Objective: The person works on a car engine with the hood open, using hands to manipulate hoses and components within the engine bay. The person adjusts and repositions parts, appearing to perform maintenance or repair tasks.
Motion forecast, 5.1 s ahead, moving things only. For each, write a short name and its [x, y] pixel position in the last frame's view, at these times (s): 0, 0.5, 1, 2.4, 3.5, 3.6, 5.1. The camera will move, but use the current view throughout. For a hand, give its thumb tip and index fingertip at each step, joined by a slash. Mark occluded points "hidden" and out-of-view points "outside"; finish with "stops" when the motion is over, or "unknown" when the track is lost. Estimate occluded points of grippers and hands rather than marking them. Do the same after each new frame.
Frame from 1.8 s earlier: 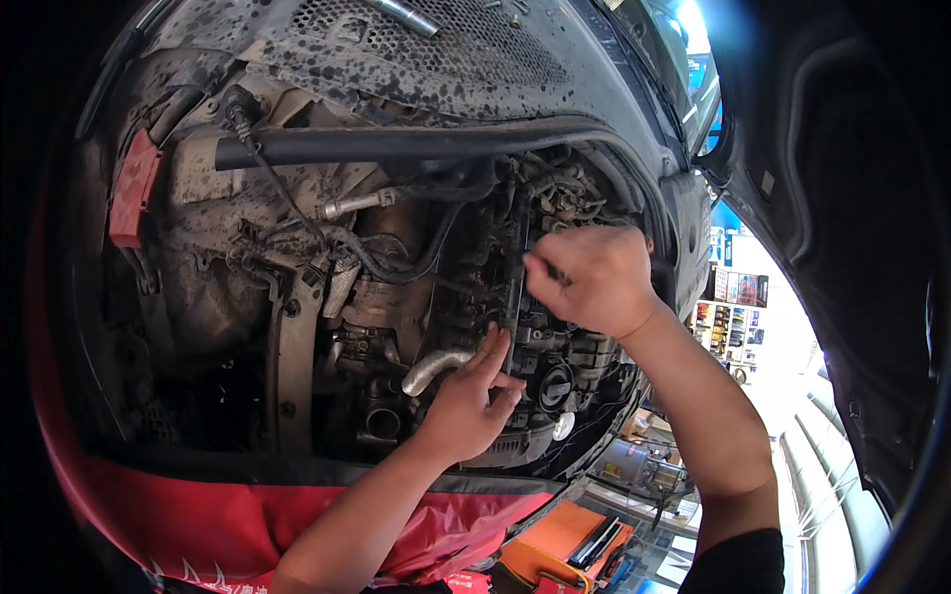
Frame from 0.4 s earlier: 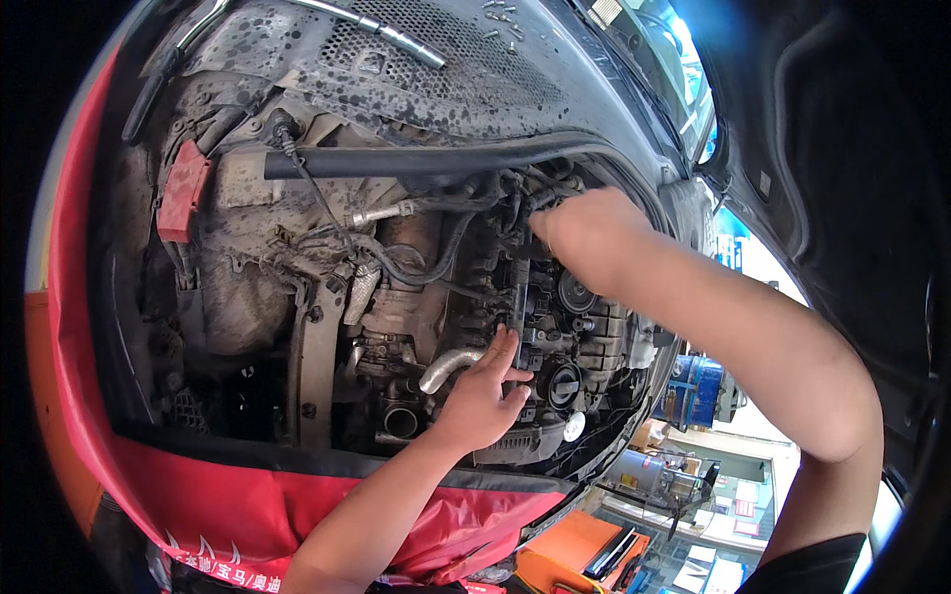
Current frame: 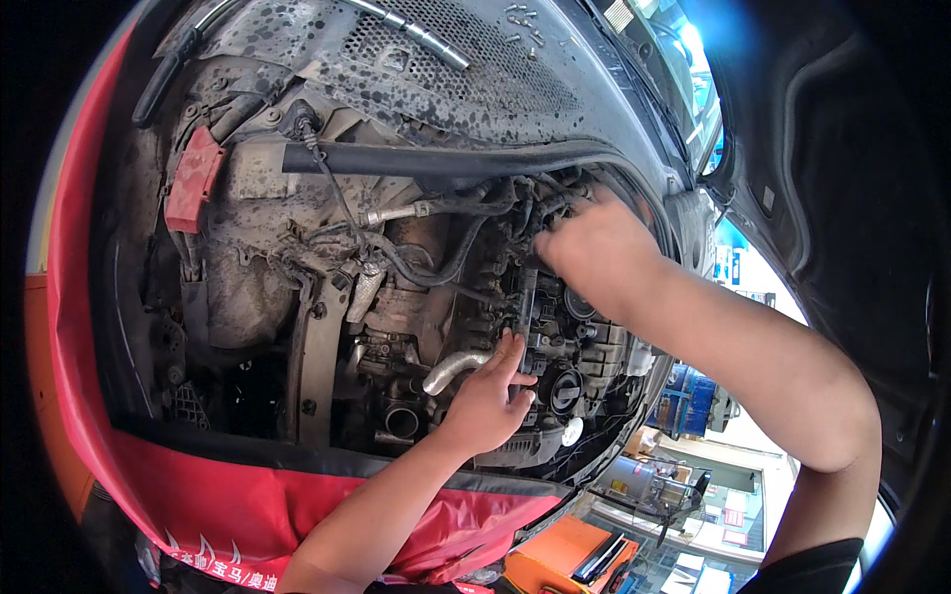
small ratchet with orange-tipped handle: hidden [608, 176] hidden hidden hidden hidden [594, 346]
right hand: [579, 263]/[570, 260] [574, 251]/[561, 246] [537, 279]/[551, 252] [535, 261]/[537, 245] [541, 260]/[543, 248] [555, 262]/[552, 249] [544, 262]/[544, 245]

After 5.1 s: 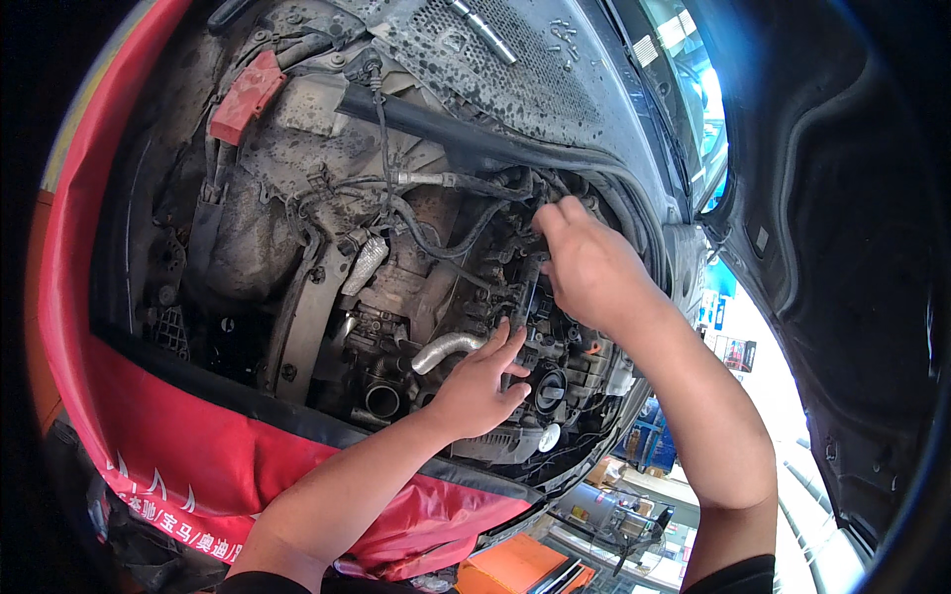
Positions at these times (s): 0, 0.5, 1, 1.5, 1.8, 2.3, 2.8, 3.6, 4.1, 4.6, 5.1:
small ratchet with orange-tipped handle: [588, 340] [594, 338] [588, 343] [584, 338] [590, 341] [599, 346] [693, 337] [504, 61] [493, 60] stops
black-handled socket driver: hidden hidden hidden hidden hidden hidden [624, 222] outside stops
right hand: [551, 254]/[553, 238] [552, 255]/[554, 239] [543, 257]/[554, 239] [554, 262]/[567, 248] [548, 260]/[563, 247] [553, 262]/[559, 250] [638, 243]/[639, 218] [542, 62]/[547, 55] [525, 264]/[517, 250] [510, 265]/[514, 266] [514, 261]/[515, 261]

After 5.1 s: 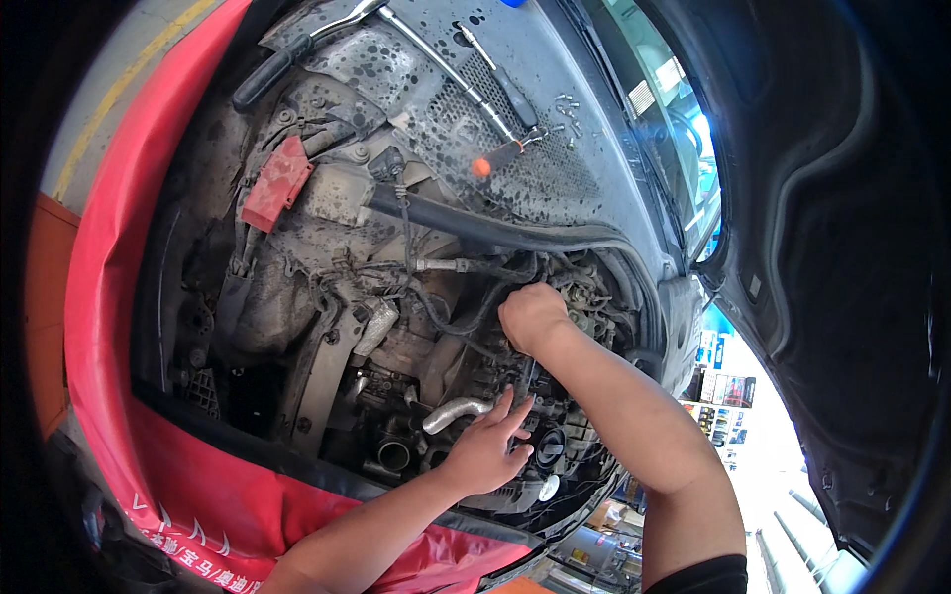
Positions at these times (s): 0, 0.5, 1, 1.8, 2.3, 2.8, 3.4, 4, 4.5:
black ignition wiring harness rail: [525, 377] [524, 380] [517, 386] [517, 386] [517, 386] [517, 386] [495, 391] [481, 381] [476, 377]
small metal bolt: hidden hidden hidden [469, 329] [567, 101] hidden hidden hidden hidden
left hand: [526, 451]/[529, 398] [525, 447]/[526, 399] [480, 327]/[477, 325] [465, 328]/[470, 329] [556, 109]/[545, 107] [514, 343]/[507, 311] [494, 371]/[473, 336] [481, 367]/[458, 325] [475, 361]/[455, 323]
right hand: [517, 327]/[518, 326] [516, 327]/[516, 315] [508, 337]/[516, 317] [513, 360]/[545, 309] [527, 466]/[567, 433] [553, 419]/[594, 394] [535, 365]/[583, 333] [543, 366]/[585, 339] [546, 372]/[591, 347]

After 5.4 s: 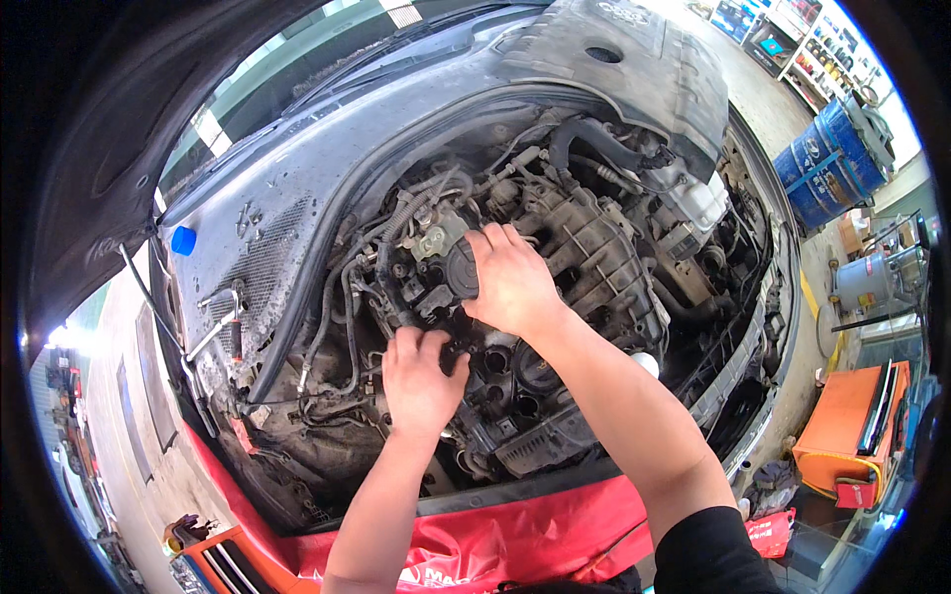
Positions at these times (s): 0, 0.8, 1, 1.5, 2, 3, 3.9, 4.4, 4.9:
black oil separator (PCV valve) with round cap: [465, 270] [461, 271] [461, 272] [458, 272] [454, 270] [439, 272] stops
black ignition wiring harness rail: [443, 379] [451, 407] [438, 382] [430, 367] [464, 430] hidden hidden hidden hidden
left hand: [460, 356]/[443, 336] [454, 351]/[442, 331] [448, 361]/[401, 359] [433, 354]/[403, 342] [471, 364]/[471, 349] [440, 351]/[435, 335] [438, 346]/[431, 342] [439, 347]/[433, 341] [444, 351]/[437, 337]
right hand: [473, 302]/[473, 235] [469, 300]/[471, 236] [470, 303]/[471, 237] [469, 303]/[471, 238] [472, 288]/[470, 250] [463, 290]/[460, 255] [460, 284]/[456, 256] [459, 283]/[456, 254] [461, 291]/[461, 252]

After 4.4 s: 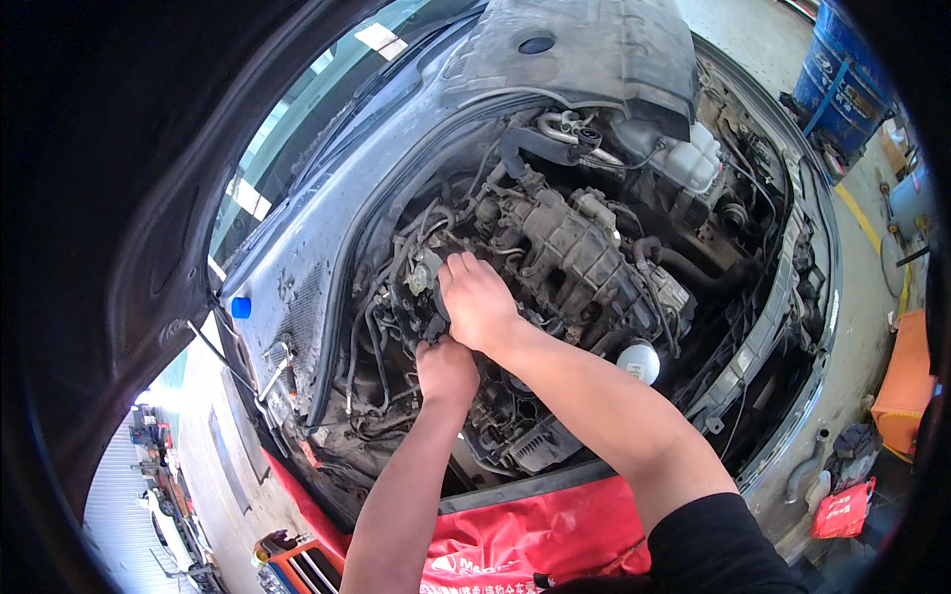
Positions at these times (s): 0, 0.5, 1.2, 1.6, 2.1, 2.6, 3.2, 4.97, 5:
left hand: [461, 361]/[456, 357] [463, 364]/[456, 353] [451, 379]/[404, 363] [444, 382]/[406, 364] [448, 379]/[403, 361] [440, 351]/[405, 321] [436, 331]/[419, 311] [442, 334]/[429, 314] [443, 334]/[429, 314]
right hand: [457, 305]/[449, 280] [463, 311]/[453, 278] [463, 302]/[451, 274] [456, 400]/[457, 368] [460, 392]/[469, 383] [452, 385]/[460, 385] stops

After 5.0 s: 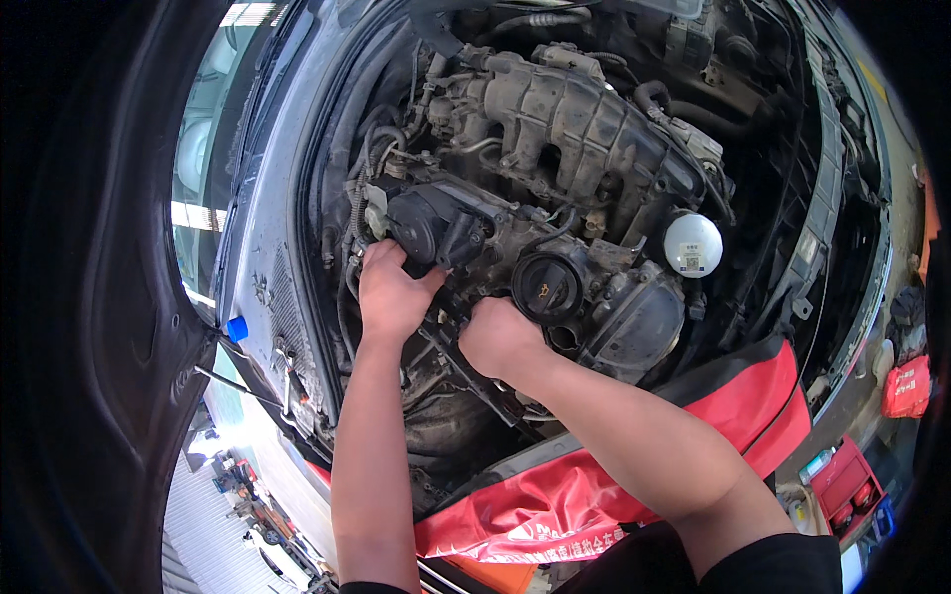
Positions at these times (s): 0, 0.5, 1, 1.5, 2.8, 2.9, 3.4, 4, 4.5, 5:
black oil separator (PCV valve) with round cap: [431, 227] [427, 226] [427, 222] [431, 221] [429, 217] [425, 218] [411, 226] [420, 225] [431, 238] [406, 219]
right hand: [471, 329]/[481, 331] [474, 335]/[482, 334] [468, 333]/[482, 340] [470, 332]/[481, 343] [484, 347]/[496, 342] [486, 348]/[498, 345] [474, 344]/[489, 347] [490, 361]/[496, 357] [491, 362]/[497, 360] [481, 357]/[493, 349]

